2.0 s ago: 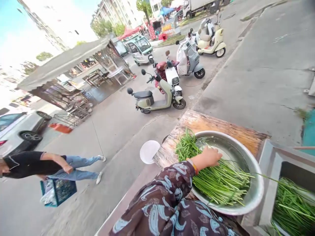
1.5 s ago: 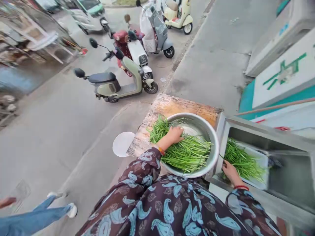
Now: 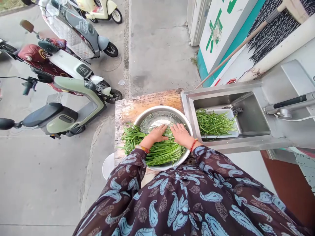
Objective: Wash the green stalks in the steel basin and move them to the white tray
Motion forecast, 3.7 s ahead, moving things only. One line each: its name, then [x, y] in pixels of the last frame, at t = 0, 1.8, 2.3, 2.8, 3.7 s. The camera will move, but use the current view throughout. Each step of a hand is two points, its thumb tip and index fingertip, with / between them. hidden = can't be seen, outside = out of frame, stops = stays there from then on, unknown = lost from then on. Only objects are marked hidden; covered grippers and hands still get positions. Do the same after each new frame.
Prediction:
first bunch of green stalks: [154, 139] hidden [151, 131] [154, 131] [155, 134]
right hand: [175, 138]/[170, 128] [163, 122]/[161, 115] [182, 130]/[179, 127] [187, 131]/[184, 127] [185, 131]/[182, 127]

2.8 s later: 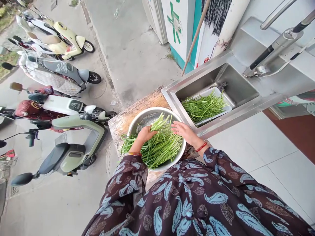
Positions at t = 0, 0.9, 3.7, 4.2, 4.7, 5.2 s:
first bunch of green stalks: [147, 136] [150, 139] [144, 140] [132, 135] [136, 136] [141, 136]
left hand: [157, 131]/[156, 130] [164, 137]/[159, 123] [157, 134]/[154, 130] [137, 129]/[132, 126] unknown
right hand: [175, 125]/[172, 123] [174, 126]/[171, 123] [145, 138]/[148, 125] [162, 138]/[160, 136] [166, 142]/[165, 141] [148, 130]/[144, 128]

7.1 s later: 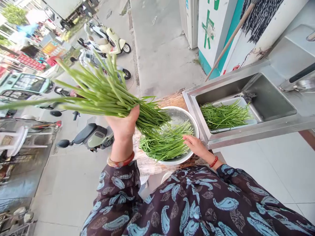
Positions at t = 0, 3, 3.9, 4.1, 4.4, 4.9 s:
first bunch of green stalks: [121, 105] hidden [177, 102] [213, 79] [260, 85] [225, 108]
right hand: [186, 141]/[181, 137] [169, 128]/[169, 128] [188, 120]/[189, 106] [195, 118]/[201, 96] unknown

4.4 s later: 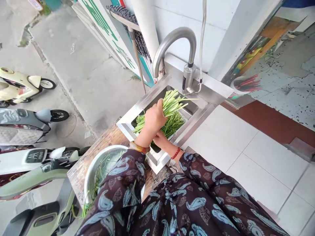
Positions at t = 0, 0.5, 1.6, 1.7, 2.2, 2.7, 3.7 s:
first bunch of green stalks: [161, 111] [163, 124] [162, 123] [162, 123] [162, 123] [162, 123] [165, 125]
left hand: [164, 115]/[161, 100] [167, 133]/[165, 122] [163, 120]/[160, 116] [163, 120]/[160, 115] [163, 120]/[160, 116] [163, 121]/[160, 116] [174, 131]/[176, 124]

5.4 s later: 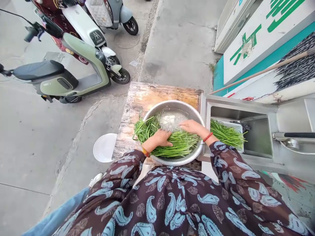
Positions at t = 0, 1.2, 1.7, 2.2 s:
second bunch of green stalks: [167, 141] [161, 132] [166, 134] [165, 137]
left hand: [173, 146]/[172, 134] [174, 122]/[173, 117] [176, 119]/[176, 121] [182, 139]/[178, 125]
right hand: [180, 126]/[177, 125] [190, 134]/[190, 131] [171, 124]/[172, 114] [196, 132]/[197, 126]

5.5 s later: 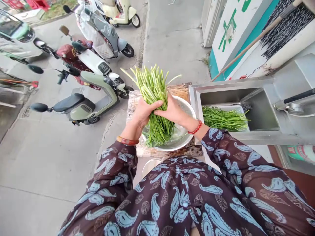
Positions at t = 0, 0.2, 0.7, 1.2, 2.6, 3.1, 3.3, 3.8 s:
second bunch of green stalks: [157, 105] [148, 81] [155, 91] [165, 123] [161, 103] [166, 122] [167, 123] [159, 116]
left hand: [163, 104]/[158, 90] [167, 93]/[146, 45] [171, 109]/[154, 79] [168, 124]/[165, 123] unknown
right hand: [154, 112]/[158, 89] [145, 100]/[143, 50] [154, 107]/[155, 72] [167, 125]/[165, 117] [164, 108]/[163, 93] [167, 120]/[168, 111] unknown

